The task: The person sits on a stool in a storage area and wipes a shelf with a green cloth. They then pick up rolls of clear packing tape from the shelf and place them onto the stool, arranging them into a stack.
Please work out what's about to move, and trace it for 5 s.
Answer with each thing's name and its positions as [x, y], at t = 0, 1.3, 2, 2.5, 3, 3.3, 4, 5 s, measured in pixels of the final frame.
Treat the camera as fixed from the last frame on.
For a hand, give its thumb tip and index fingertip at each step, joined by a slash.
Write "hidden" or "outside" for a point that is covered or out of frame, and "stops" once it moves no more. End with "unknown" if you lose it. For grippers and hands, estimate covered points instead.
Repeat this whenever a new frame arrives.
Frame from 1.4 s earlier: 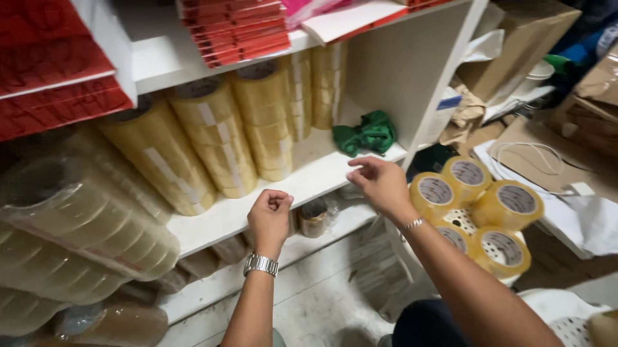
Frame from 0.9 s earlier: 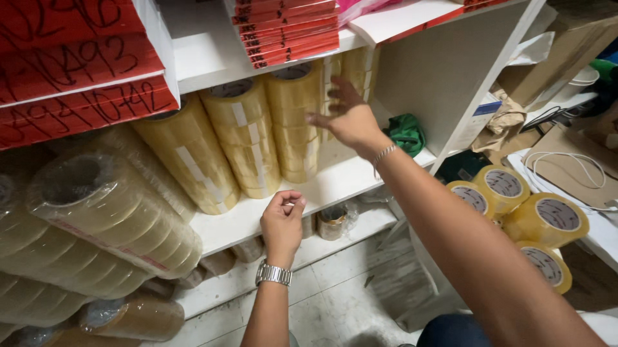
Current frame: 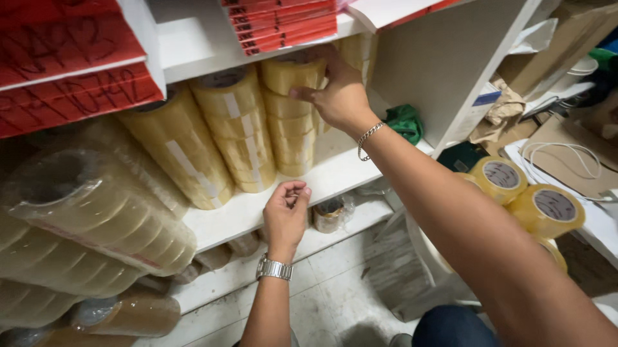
roll of clear packing tape: [293, 72] [456, 140] [479, 168] [481, 181] [472, 184] [471, 184] [471, 186] [466, 186]
left hand: [306, 190]/[305, 187] [437, 147]/[403, 142] [454, 158]/[441, 159] [482, 187]/[453, 173] [466, 191]/[443, 177] [466, 193]/[442, 178] [466, 196]/[440, 186] [464, 196]/[438, 185]
right hand: [293, 94]/[306, 59] [444, 187]/[490, 130] [495, 199]/[508, 170] [483, 208]/[503, 191] [478, 208]/[494, 189] [479, 209]/[493, 189] [471, 217]/[498, 187] [463, 217]/[492, 190]

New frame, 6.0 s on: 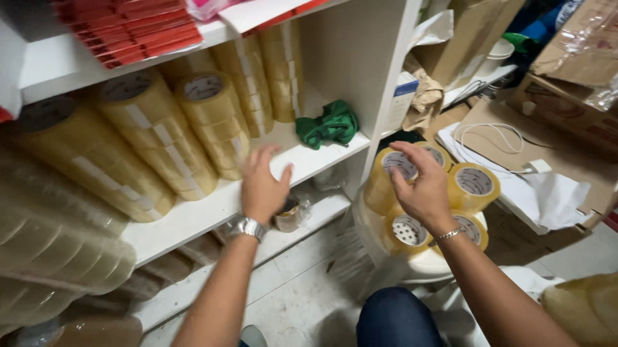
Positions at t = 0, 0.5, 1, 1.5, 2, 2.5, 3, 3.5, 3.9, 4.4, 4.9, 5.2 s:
roll of clear packing tape: [208, 96] [206, 91] [238, 85] [319, 109] [404, 126] [449, 122] [442, 140] [437, 145] stops
left hand: [290, 167]/[279, 148] [225, 119]/[217, 90] [234, 129]/[235, 101] [300, 135]/[309, 120] [377, 143]/[388, 133] [419, 136]/[434, 117] [420, 152]/[432, 141] [426, 157]/[426, 148] [427, 160]/[423, 151] [431, 159]/[422, 151] [432, 158]/[423, 139] [428, 158]/[425, 127]
right hand: [393, 169]/[391, 144] [335, 192]/[325, 173] [332, 186]/[325, 163] [367, 156]/[377, 108] [419, 143]/[414, 124] [451, 145]/[457, 127] [444, 158]/[462, 126] [439, 167]/[456, 139] [440, 169]/[452, 145] [438, 169]/[450, 147] [444, 161]/[450, 148] [442, 161]/[447, 150]

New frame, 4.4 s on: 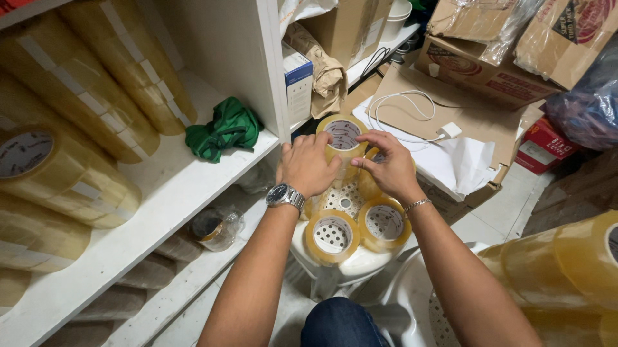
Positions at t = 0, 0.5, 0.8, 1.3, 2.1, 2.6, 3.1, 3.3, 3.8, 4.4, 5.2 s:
roll of clear packing tape: [32, 163] [32, 163] [32, 163] [32, 163] [32, 163] [28, 164] [53, 155] [116, 163] [248, 167] [382, 155] [399, 161]
left hand: [341, 155]/[331, 145] [341, 153]/[330, 131] [337, 155]/[328, 119] [239, 176]/[231, 145] [39, 195]/[28, 189] [72, 203]/[40, 184] [51, 190]/[47, 184] [36, 180]/[78, 171] [215, 157]/[224, 161] [360, 154]/[344, 158] [386, 174]/[368, 161]
right hand: [350, 163]/[358, 136] [355, 153]/[358, 138] [354, 152]/[358, 139] [351, 145]/[347, 121] [120, 183]/[128, 143] [68, 173]/[53, 150] [80, 172]/[91, 152] [166, 173]/[147, 153] [278, 178]/[260, 133] [394, 182]/[411, 137] [407, 176]/[421, 147]

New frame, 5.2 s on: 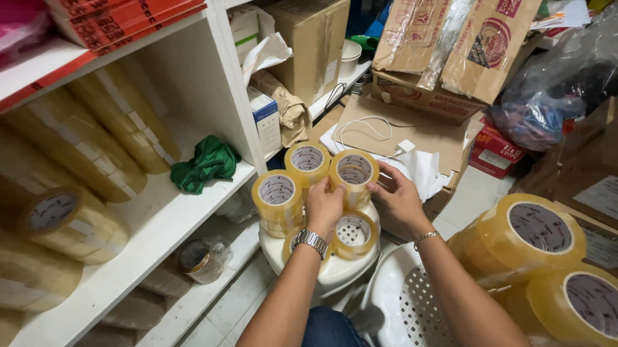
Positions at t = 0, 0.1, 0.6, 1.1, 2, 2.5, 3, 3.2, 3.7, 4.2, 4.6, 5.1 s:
roll of clear packing tape: [61, 218] [61, 218] [61, 218] [61, 218] [61, 218] [61, 218] [61, 218] [61, 218] [61, 218] [63, 214] [74, 218] [153, 228]
left hand: [345, 187]/[331, 178] [344, 188]/[330, 178] [344, 195]/[329, 179] [343, 195]/[329, 179] [330, 198]/[328, 176] [261, 217]/[260, 193] [142, 250]/[133, 229] [110, 261]/[101, 244] [95, 274]/[84, 261] [101, 274]/[91, 262] [81, 253]/[62, 256] [134, 243]/[134, 239]
right hand: [359, 186]/[370, 161] [357, 185]/[367, 162] [358, 183]/[365, 161] [361, 182]/[367, 163] [365, 179]/[378, 154] [328, 171]/[332, 148] [200, 198]/[189, 175] [150, 221]/[139, 189] [94, 222]/[71, 202] [97, 213]/[78, 207] [106, 220]/[92, 212] [185, 238]/[164, 232]

